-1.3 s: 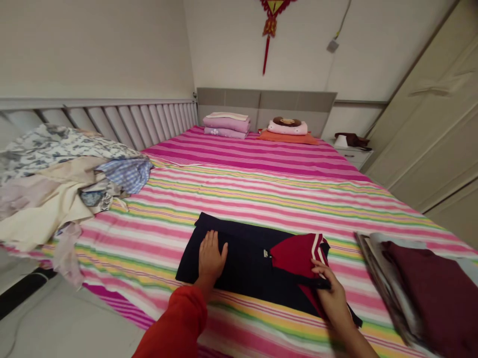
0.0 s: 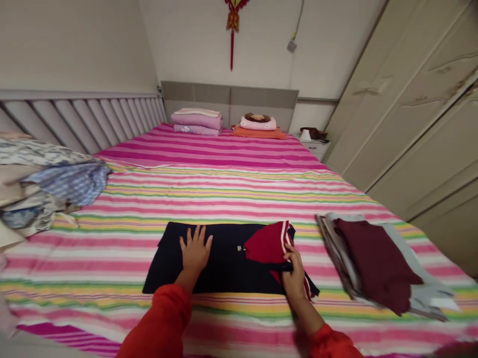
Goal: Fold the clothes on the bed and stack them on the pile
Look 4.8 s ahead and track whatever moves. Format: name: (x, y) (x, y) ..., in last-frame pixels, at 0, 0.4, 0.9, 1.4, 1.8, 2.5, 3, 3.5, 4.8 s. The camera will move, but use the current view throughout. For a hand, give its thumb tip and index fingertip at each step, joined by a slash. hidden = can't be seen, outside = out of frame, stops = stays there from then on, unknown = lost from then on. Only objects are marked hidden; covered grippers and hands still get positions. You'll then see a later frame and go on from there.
navy and red T-shirt with white lettering: (230, 259) (230, 257) (226, 256) (228, 256) (233, 259) (231, 257) (231, 256) (230, 256) (248, 257)
left hand: (210, 236)/(206, 225) (209, 236)/(204, 226) (208, 237)/(204, 226) (209, 236)/(204, 226) (209, 236)/(205, 226) (159, 239)/(161, 232) (174, 240)/(164, 252) (181, 234)/(178, 235) (223, 234)/(218, 223)
right hand: (285, 262)/(284, 259) (309, 263)/(304, 261) (236, 231)/(239, 219) (245, 232)/(248, 219) (268, 247)/(273, 237) stops

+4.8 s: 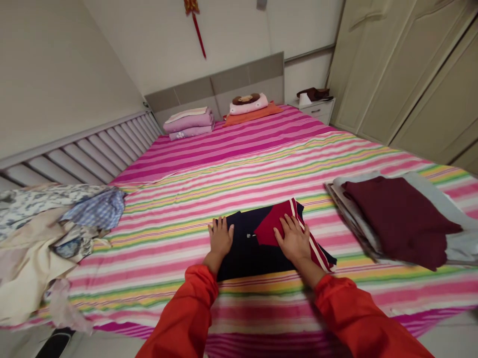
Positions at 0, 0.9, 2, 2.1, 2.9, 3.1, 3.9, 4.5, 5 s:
navy and red T-shirt with white lettering: (261, 243) (262, 242) (260, 237) (260, 239) (242, 241) (242, 243) (241, 239) (245, 243) (246, 243)
left hand: (232, 226)/(226, 218) (228, 221)/(224, 213) (273, 246)/(270, 230) (279, 249)/(275, 234) (257, 226)/(261, 229) (261, 229)/(260, 230) (271, 214)/(263, 205) (276, 274)/(272, 253) (246, 250)/(245, 235)
right hand: (276, 227)/(279, 218) (277, 227)/(280, 218) (289, 230)/(294, 234) (288, 233)/(288, 230) (254, 253)/(250, 236) (258, 259)/(253, 252) (266, 267)/(258, 249) (272, 242)/(277, 231) (266, 244)/(268, 232)

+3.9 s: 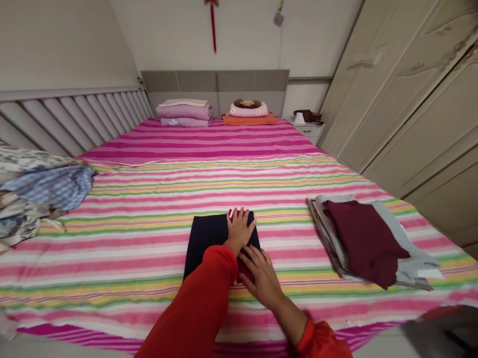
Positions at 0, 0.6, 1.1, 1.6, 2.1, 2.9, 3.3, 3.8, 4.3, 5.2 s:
navy and red T-shirt with white lettering: (220, 241) (224, 245) (225, 245) (211, 246) (203, 247) (207, 244) (208, 249) (210, 251) (207, 251) (205, 245)
left hand: (254, 219)/(248, 209) (250, 280)/(250, 258) (224, 253)/(226, 237) (210, 241)/(225, 238) (199, 234)/(197, 241) (225, 232)/(228, 219) (213, 219)/(217, 213) (201, 226)/(201, 216) (213, 253)/(218, 239) (221, 271)/(229, 260)
right hand: (241, 272)/(237, 253) (252, 247)/(258, 237) (245, 249)/(249, 236) (223, 248)/(224, 223) (188, 267)/(186, 250) (199, 295)/(190, 272) (200, 276)/(194, 269) (207, 232)/(204, 224) (203, 227)/(198, 220) (212, 230)/(219, 220)

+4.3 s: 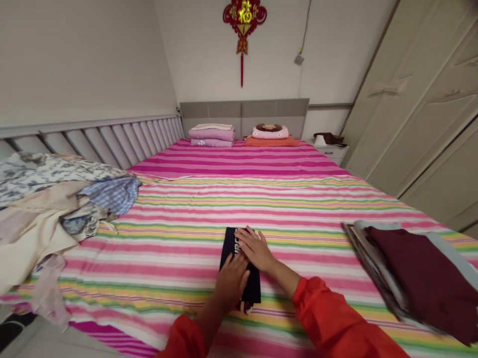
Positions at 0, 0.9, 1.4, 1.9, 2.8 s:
navy and red T-shirt with white lettering: (241, 266) (238, 261) (254, 282) (417, 270) (415, 261)
left hand: (247, 270)/(251, 256) (255, 292)/(264, 280) (281, 354)/(292, 343) (280, 349)/(292, 341) (279, 349)/(288, 339)
right hand: (238, 241)/(232, 234) (246, 245)/(251, 236) (257, 272)/(261, 262) (419, 259)/(401, 236) (413, 238)/(416, 220)

